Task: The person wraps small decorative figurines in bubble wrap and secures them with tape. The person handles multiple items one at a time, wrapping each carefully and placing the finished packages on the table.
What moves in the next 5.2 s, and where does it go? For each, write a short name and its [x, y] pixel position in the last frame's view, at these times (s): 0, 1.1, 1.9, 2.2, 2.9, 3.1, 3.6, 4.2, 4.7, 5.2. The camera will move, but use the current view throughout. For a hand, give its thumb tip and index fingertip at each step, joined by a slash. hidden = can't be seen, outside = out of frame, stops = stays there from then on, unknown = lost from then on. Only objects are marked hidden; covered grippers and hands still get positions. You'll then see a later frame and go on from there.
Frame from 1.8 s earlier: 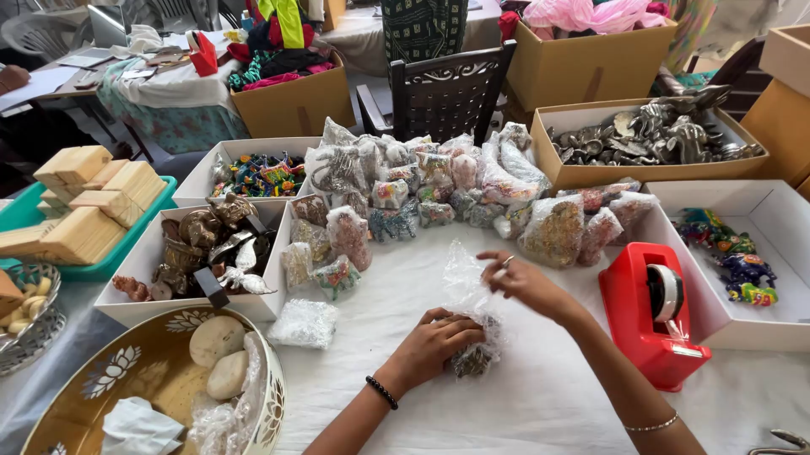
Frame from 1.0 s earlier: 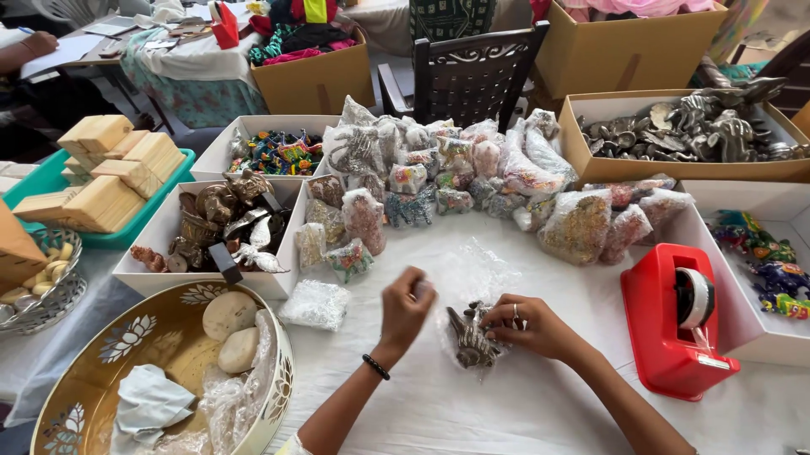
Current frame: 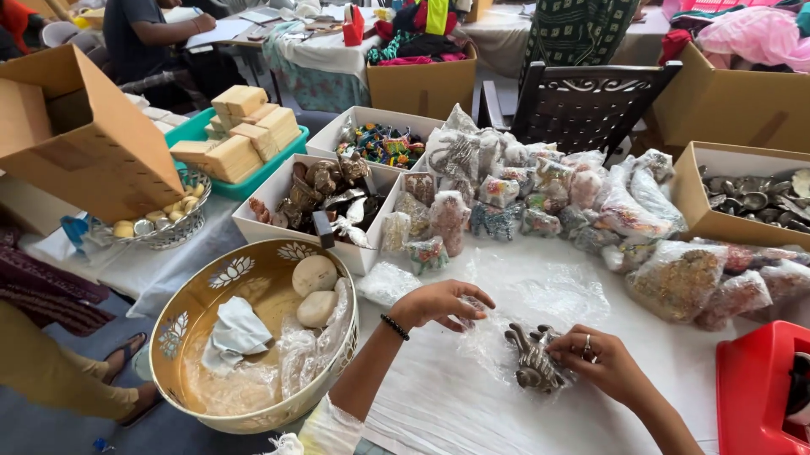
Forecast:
small bubble wrap sheet: [529, 310] [534, 307] [543, 312] [554, 311] [554, 313] [558, 312] [545, 321] [550, 315] [546, 338] [560, 330]
left hand: [484, 318]/[491, 309] [467, 329]/[490, 282] [517, 323]/[522, 281] [550, 335]/[544, 298] [515, 279]/[521, 276] [531, 362]/[546, 348] [534, 370]/[556, 352] [529, 368]/[551, 351] [528, 369]/[549, 350] [529, 369]/[545, 348]
right hand: [558, 358]/[549, 351] [562, 357]/[550, 346] [552, 356]/[545, 342] [561, 365]/[545, 340] [558, 352]/[558, 345] [561, 355]/[557, 336] [536, 305]/[549, 285] [538, 237]/[501, 223] [527, 315]/[522, 320] [566, 336]/[553, 329]

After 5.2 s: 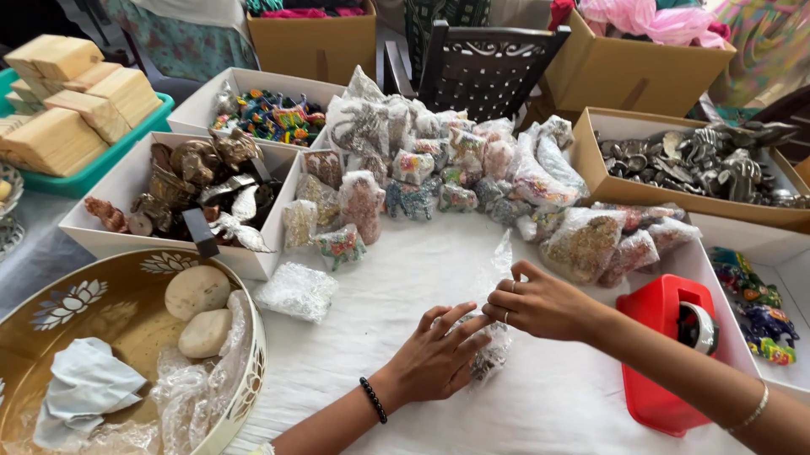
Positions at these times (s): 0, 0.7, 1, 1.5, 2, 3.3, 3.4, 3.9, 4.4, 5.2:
small silver animal figurine: [487, 351] [478, 355] [485, 353] [475, 351] [467, 356] [472, 355] [473, 356] [473, 357] [470, 349] [464, 276]
small bubble wrap sheet: [496, 316] [492, 315] [493, 313] [485, 316] [482, 326] [483, 349] [481, 360] [477, 362] [474, 351] [464, 272]
left hand: [470, 362]/[484, 337] [467, 363]/[475, 343] [466, 363]/[480, 345] [466, 359]/[480, 342] [485, 352]/[476, 341] [475, 339]/[484, 326] [471, 346]/[477, 338] [461, 380]/[470, 379] [458, 379]/[470, 378] [464, 251]/[466, 240]
right hand: [502, 321]/[489, 315] [511, 358]/[494, 341] [523, 278]/[527, 238] [510, 253]/[512, 249] [527, 264]/[517, 257] [493, 343]/[493, 335] [494, 345]/[490, 340] [493, 352]/[488, 348] [507, 368]/[494, 358] [474, 281]/[470, 259]

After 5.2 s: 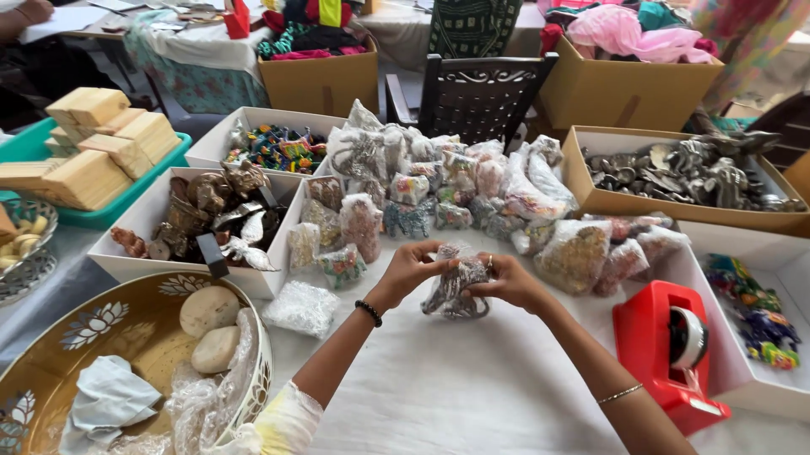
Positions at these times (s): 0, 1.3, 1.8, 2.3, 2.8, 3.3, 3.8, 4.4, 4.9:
small silver animal figurine: [457, 288] [457, 292] [452, 292] [449, 292] [451, 290] [453, 303] [452, 308] [454, 304] [439, 296]
small bubble wrap sheet: [457, 284] [457, 288] [453, 290] [449, 290] [451, 287] [454, 301] [453, 304] [454, 302] [440, 292]
left hand: [454, 264]/[457, 254] [454, 285]/[455, 264] [432, 288]/[437, 286] [437, 304]/[439, 289] [435, 282]/[414, 271] [443, 304]/[449, 277] [448, 320]/[455, 293] [450, 317]/[457, 290] [441, 308]/[445, 281]
right hand: [468, 293]/[463, 272] [468, 257]/[451, 249] [452, 294]/[445, 245] [456, 300]/[448, 264] [455, 293]/[452, 266] [487, 304]/[484, 264] [692, 368]/[710, 353] [701, 411]/[712, 416] [480, 324]/[478, 311]

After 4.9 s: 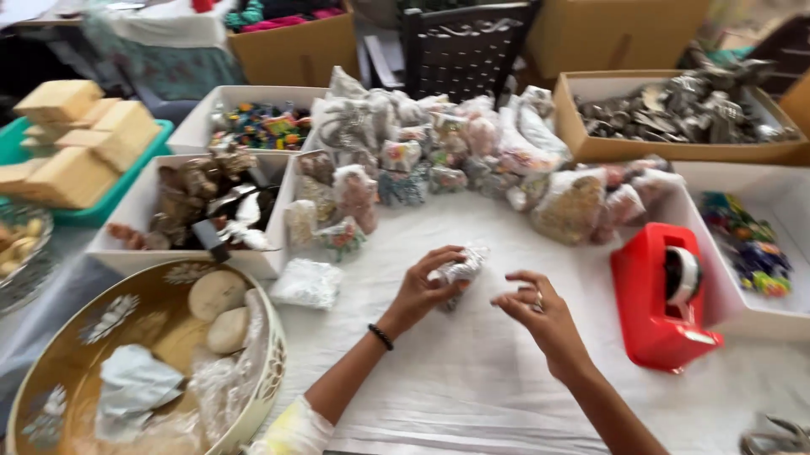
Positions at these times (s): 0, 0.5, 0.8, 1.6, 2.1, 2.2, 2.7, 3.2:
small silver animal figurine: [459, 273] [466, 276] [468, 274] [460, 280] [463, 282] [467, 283] stops
small bubble wrap sheet: [461, 269] [467, 273] [469, 271] [460, 277] [463, 280] [467, 282] [469, 292] [472, 286]
strip of clear tape: hidden hidden hidden [712, 356] [723, 383] [650, 371] [505, 302] [488, 308]
left hand: [463, 285]/[465, 257] [463, 290]/[469, 260] [478, 303]/[472, 257] [453, 293]/[448, 257] [458, 294]/[457, 254] [457, 302]/[460, 260] [455, 314]/[472, 277] [465, 308]/[471, 267]
right hand: [503, 301]/[501, 287] [467, 301]/[479, 293] [506, 306]/[511, 298] [740, 357]/[748, 334] [710, 391]/[724, 395] [667, 375]/[673, 379] [520, 293]/[525, 308] [499, 296]/[491, 324]

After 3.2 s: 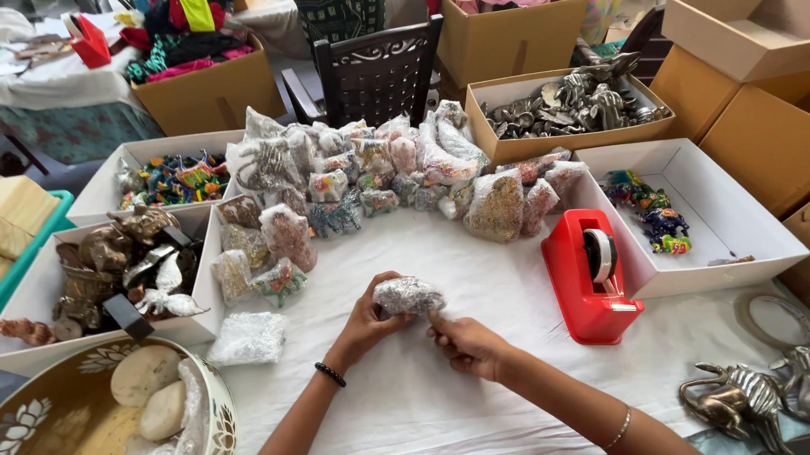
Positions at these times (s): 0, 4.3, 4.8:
left hand: [406, 320]/[404, 279] [582, 123]/[569, 104] [580, 103]/[582, 107]

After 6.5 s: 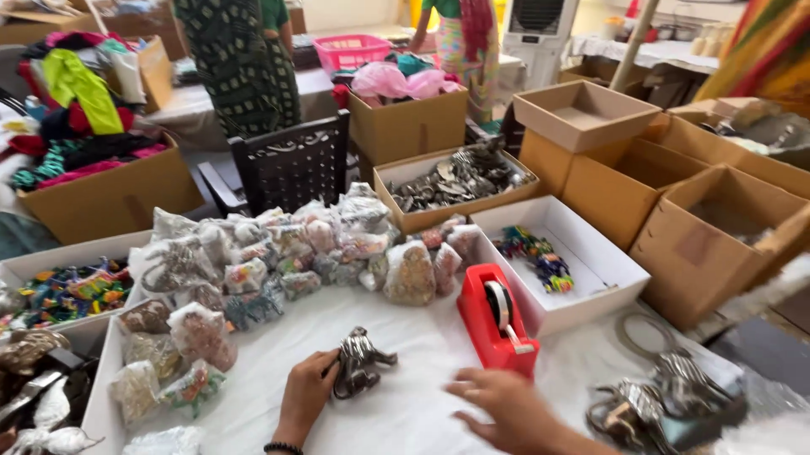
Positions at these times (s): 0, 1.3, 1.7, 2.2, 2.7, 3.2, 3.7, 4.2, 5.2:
silver lion figurine: [359, 363] [396, 343] stops
pile of bubble wrap sheets: [772, 439] [772, 439] outside outside outside outside outside outside outside
left hand: [337, 365]/[337, 350] outside outside outside [762, 319]/[771, 331] outside outside outside outside

